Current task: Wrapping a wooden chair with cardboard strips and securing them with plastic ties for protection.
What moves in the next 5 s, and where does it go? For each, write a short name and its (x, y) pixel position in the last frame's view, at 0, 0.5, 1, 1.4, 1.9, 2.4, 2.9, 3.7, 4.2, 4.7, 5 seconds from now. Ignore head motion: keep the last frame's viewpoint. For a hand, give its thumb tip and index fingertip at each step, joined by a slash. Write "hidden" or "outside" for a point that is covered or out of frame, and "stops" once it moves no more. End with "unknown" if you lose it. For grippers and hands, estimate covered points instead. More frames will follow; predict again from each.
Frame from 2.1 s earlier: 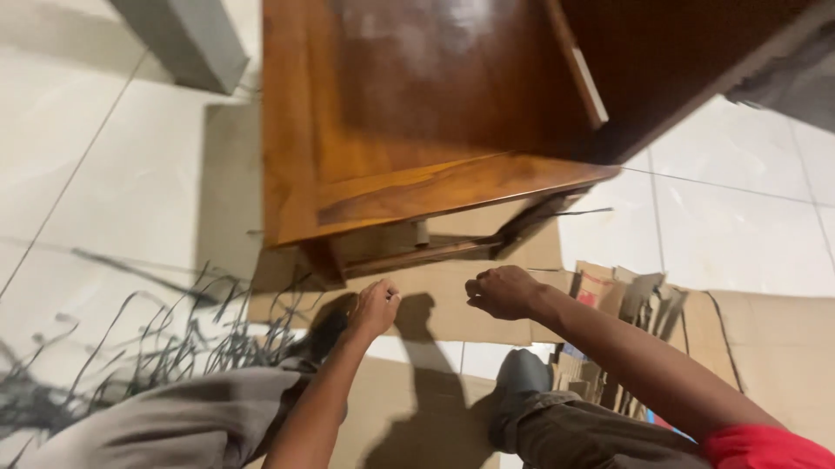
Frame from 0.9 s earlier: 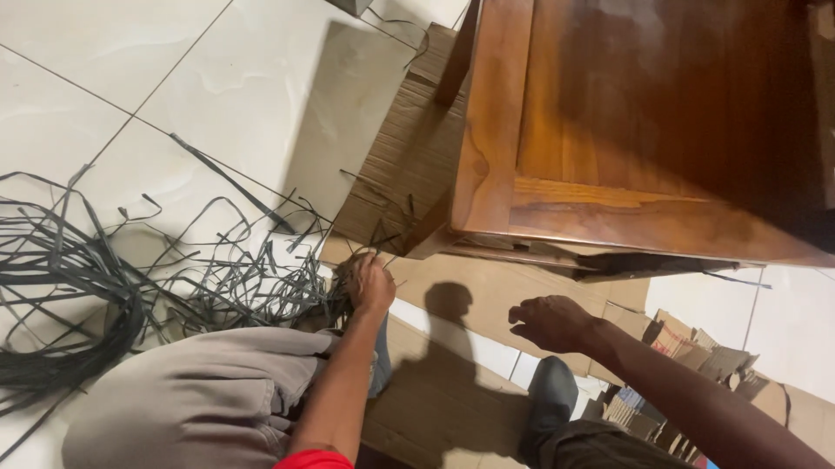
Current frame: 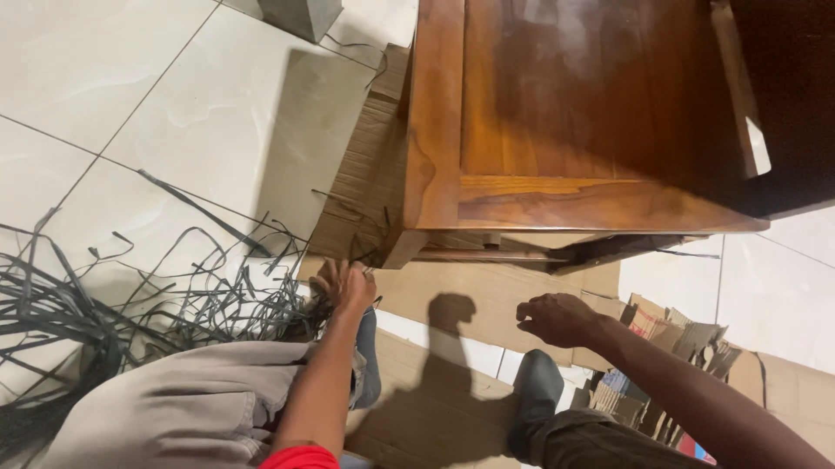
black plastic tie strip: hidden (386, 248) (510, 314) (568, 317) (652, 307) (665, 291) (639, 266) (643, 251) (633, 261) (631, 272) (634, 273)
left hand: (369, 276)/(363, 271) (396, 260)/(383, 254) (511, 298)/(506, 296) (572, 340)/(574, 339) (610, 345)/(606, 339) (598, 240)/(592, 239) (602, 242)/(586, 236) (609, 252)/(603, 260) (627, 254)/(619, 258) (630, 261)/(624, 263) (637, 268)/(629, 269)
right hand: (524, 325)/(525, 323) (534, 324)/(536, 323) (525, 299)/(528, 310) (566, 310)/(563, 319) (650, 314)/(642, 314) (673, 256)/(667, 255) (647, 248)/(644, 246) (659, 262)/(654, 267) (649, 278)/(642, 284) (642, 280)/(636, 287) (637, 286)/(630, 292)

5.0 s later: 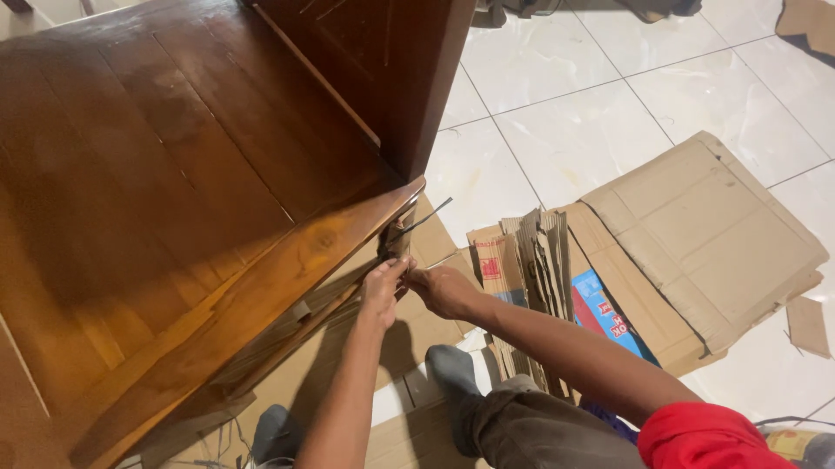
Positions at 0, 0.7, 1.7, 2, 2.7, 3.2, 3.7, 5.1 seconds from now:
left hand: (410, 258)/(408, 262) (406, 272)/(398, 270) (402, 278)/(404, 277) (396, 270)/(397, 272) (392, 261)/(396, 262) (396, 268)/(398, 263) (390, 277)/(387, 272) (398, 288)/(407, 290)
right hand: (409, 284)/(413, 289) (407, 262)/(412, 264) (420, 282)/(408, 266) (416, 278)/(406, 270) (403, 270)/(406, 270) (401, 267)/(404, 266) (397, 274)/(398, 266) (416, 251)/(410, 252)

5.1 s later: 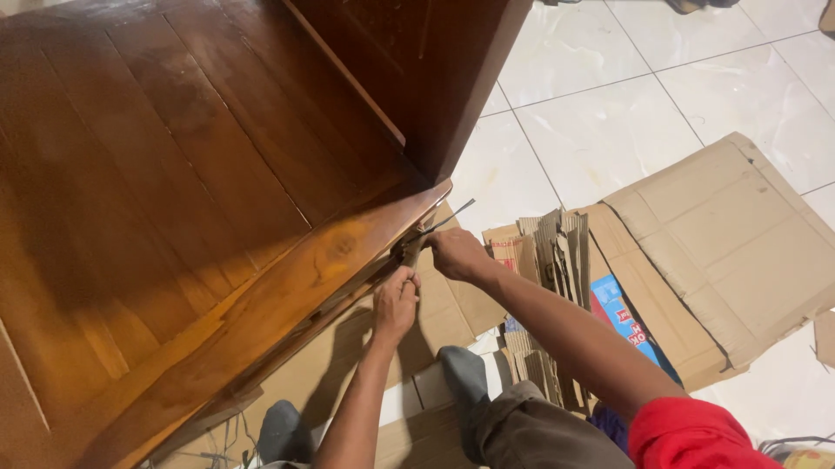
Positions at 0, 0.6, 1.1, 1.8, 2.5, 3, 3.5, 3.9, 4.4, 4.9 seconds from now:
black plastic tie strip: (416, 255) (406, 254) (412, 273) (410, 271) (406, 266) (400, 259) stops
left hand: (412, 285)/(421, 288) (387, 271)/(393, 266) (422, 274)/(418, 277) (416, 284)/(416, 283) (403, 285)/(414, 281) (403, 258)/(406, 263) stops
right hand: (431, 247)/(425, 248) (441, 249)/(432, 256) (420, 298)/(423, 298) (409, 272)/(414, 268) (417, 268)/(423, 271) (414, 263)/(419, 267) (414, 261)/(418, 253) (417, 264)/(417, 257) (416, 261)/(420, 265) (417, 271)/(420, 265)

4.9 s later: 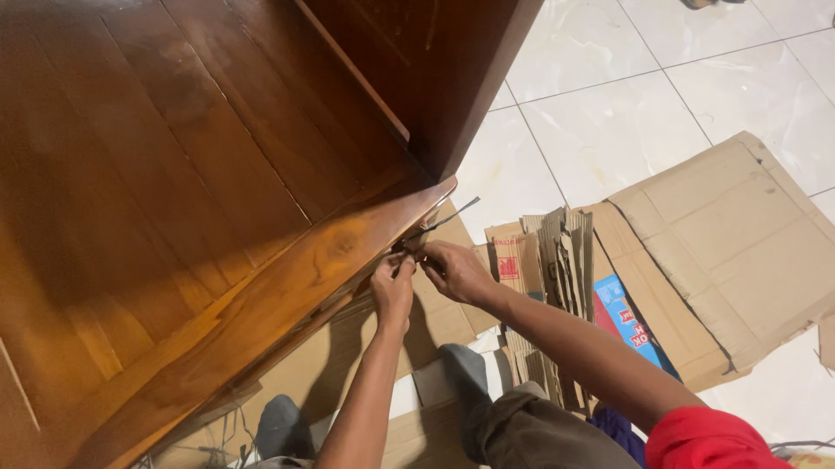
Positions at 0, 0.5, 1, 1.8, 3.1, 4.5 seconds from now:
black plastic tie strip: (414, 257) (412, 259) (410, 254) (413, 258) (428, 271) (428, 271)
left hand: (408, 262)/(412, 258) (410, 264)/(413, 258) (398, 263)/(394, 264) (397, 262)/(390, 263) (326, 360)/(325, 356) outside
right hand: (424, 269)/(427, 263) (421, 271)/(422, 263) (437, 257)/(436, 256) (434, 279)/(441, 278) (390, 364)/(397, 352) (312, 426)/(320, 407)

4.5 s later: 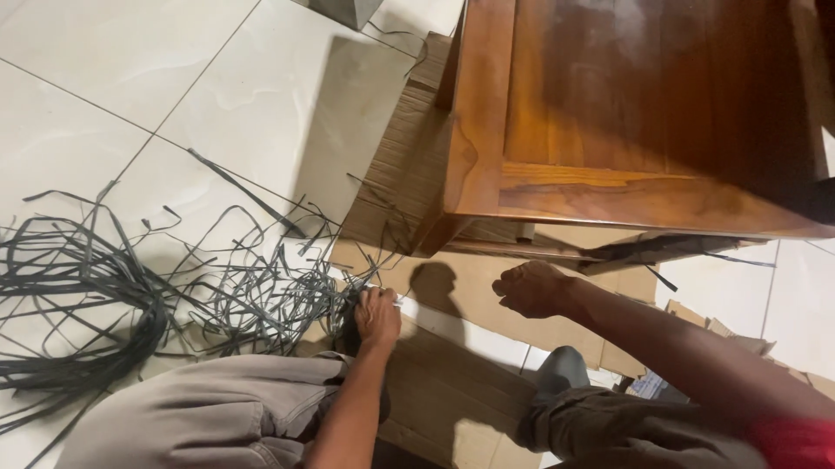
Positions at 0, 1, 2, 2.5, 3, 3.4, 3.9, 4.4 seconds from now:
thin black plastic tie strip: (369, 284) (451, 281) (486, 272) (579, 292) (641, 329) (656, 341) (665, 308) (663, 288)
left hand: (392, 307)/(392, 302) (458, 268)/(452, 272) (423, 278)/(423, 274) (423, 275)/(408, 253) (535, 325)/(542, 314) (566, 333)/(573, 324) (599, 327)/(604, 320) (605, 276)/(608, 268)
right hand: (503, 303)/(513, 298) (502, 291)/(501, 283) (546, 275)/(549, 274) (606, 300)/(609, 301) (668, 340)/(667, 341) (676, 353)/(675, 351) (670, 328)/(680, 324) (677, 289)/(674, 291)

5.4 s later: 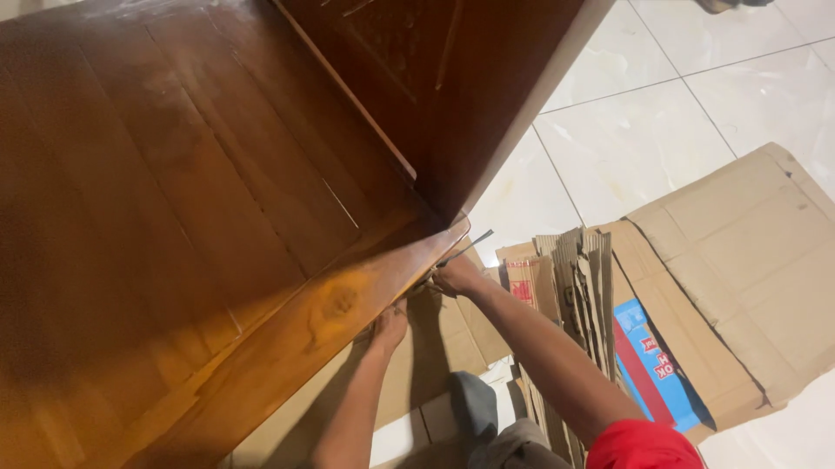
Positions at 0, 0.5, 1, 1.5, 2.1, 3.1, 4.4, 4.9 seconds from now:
thin black plastic tie strip: (428, 281) (425, 281) (423, 276) (423, 307) (418, 306) (417, 309) (417, 301) (414, 302)
left hand: (405, 298)/(398, 305) (396, 296)/(394, 303) (403, 304)/(400, 303) (422, 304)/(419, 306) (419, 314)/(417, 312) (416, 316)/(417, 312) (405, 301)/(410, 295) (415, 314)/(414, 305)
right hand: (434, 276)/(441, 283) (433, 274)/(439, 276) (445, 281)/(450, 280) (431, 322)/(429, 315) (428, 303)/(430, 303) (440, 332)/(426, 312) (425, 310)/(424, 311) (429, 324)/(418, 310)

